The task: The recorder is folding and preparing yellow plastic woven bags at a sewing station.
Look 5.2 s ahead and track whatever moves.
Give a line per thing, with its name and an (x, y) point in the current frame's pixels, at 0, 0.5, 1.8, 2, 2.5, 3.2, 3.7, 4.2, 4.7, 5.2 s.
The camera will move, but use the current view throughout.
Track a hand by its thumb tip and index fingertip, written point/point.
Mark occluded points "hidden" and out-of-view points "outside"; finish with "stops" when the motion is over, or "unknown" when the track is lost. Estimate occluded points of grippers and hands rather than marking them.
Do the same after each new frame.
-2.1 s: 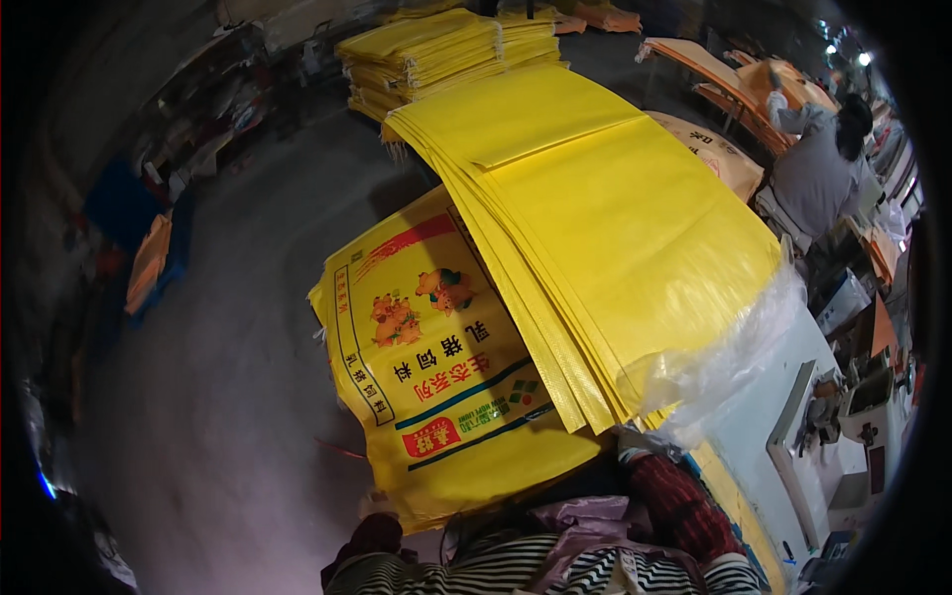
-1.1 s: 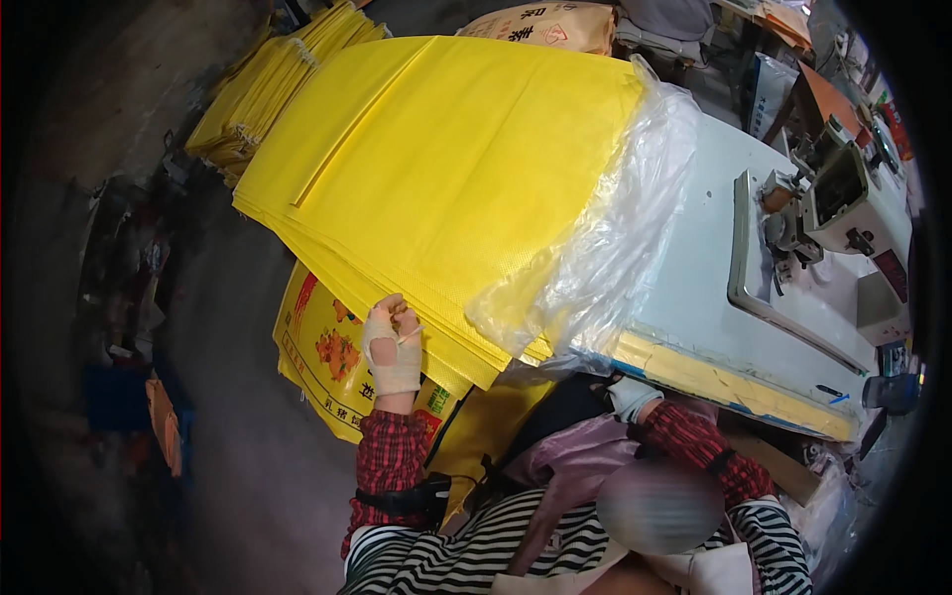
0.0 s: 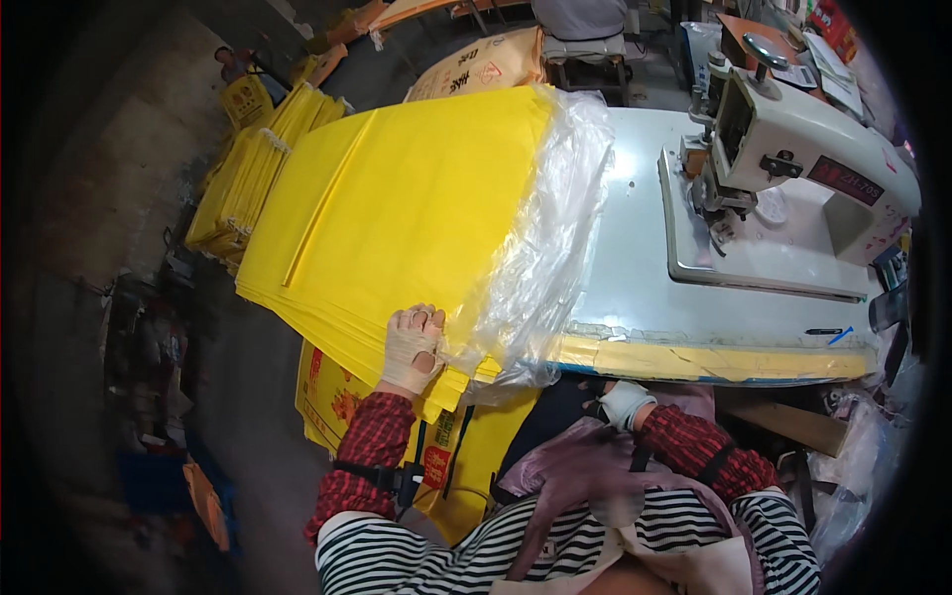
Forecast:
yellow woven bag with clear plastic liner: (405, 231) (425, 213) (442, 249) (416, 240) (425, 255) (439, 258) (450, 266) (452, 270) (447, 273) (424, 278)
left hand: (438, 342)/(437, 313) (438, 327)/(424, 319) (517, 338)/(505, 332) (454, 314)/(455, 319) (481, 359)/(478, 359) (442, 316)/(452, 325) (425, 378)/(422, 376) (361, 371)/(361, 365) (347, 420)/(345, 413) (340, 470)/(322, 453)
right hand: (586, 409)/(585, 389) (573, 377)/(557, 372) (589, 311)/(596, 319) (600, 317)/(608, 318) (543, 308)/(542, 310) (601, 351)/(603, 334) (548, 323)/(557, 318) (658, 222)/(677, 203) (607, 236)/(609, 221) (550, 205)/(550, 193)

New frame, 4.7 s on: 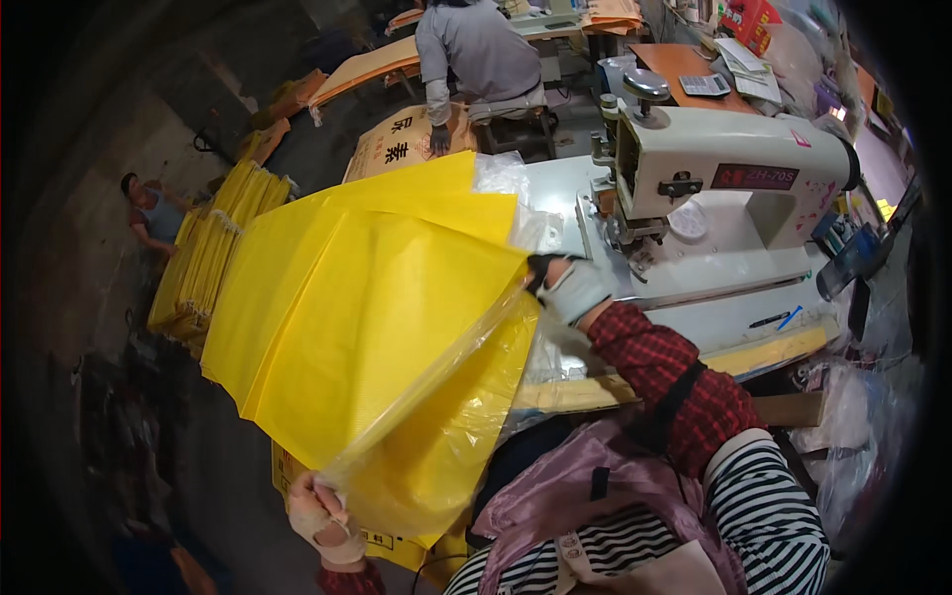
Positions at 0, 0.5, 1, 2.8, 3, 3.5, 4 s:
yellow woven bag with clear plastic liner: (394, 342) (357, 356) (401, 378) (438, 322) (443, 312) (500, 330) (477, 270)
left hand: (318, 482)/(315, 477) (317, 526)/(299, 513) (360, 448)/(346, 434) (538, 168)/(521, 152) (551, 166)/(532, 160) (586, 254)/(584, 244) (454, 356)/(453, 357)
right hand: (531, 287)/(532, 273) (474, 269)/(473, 257) (622, 382)/(610, 364) (621, 467)/(618, 455) (611, 444)/(610, 436) (677, 477)/(690, 436) (615, 378)/(610, 330)

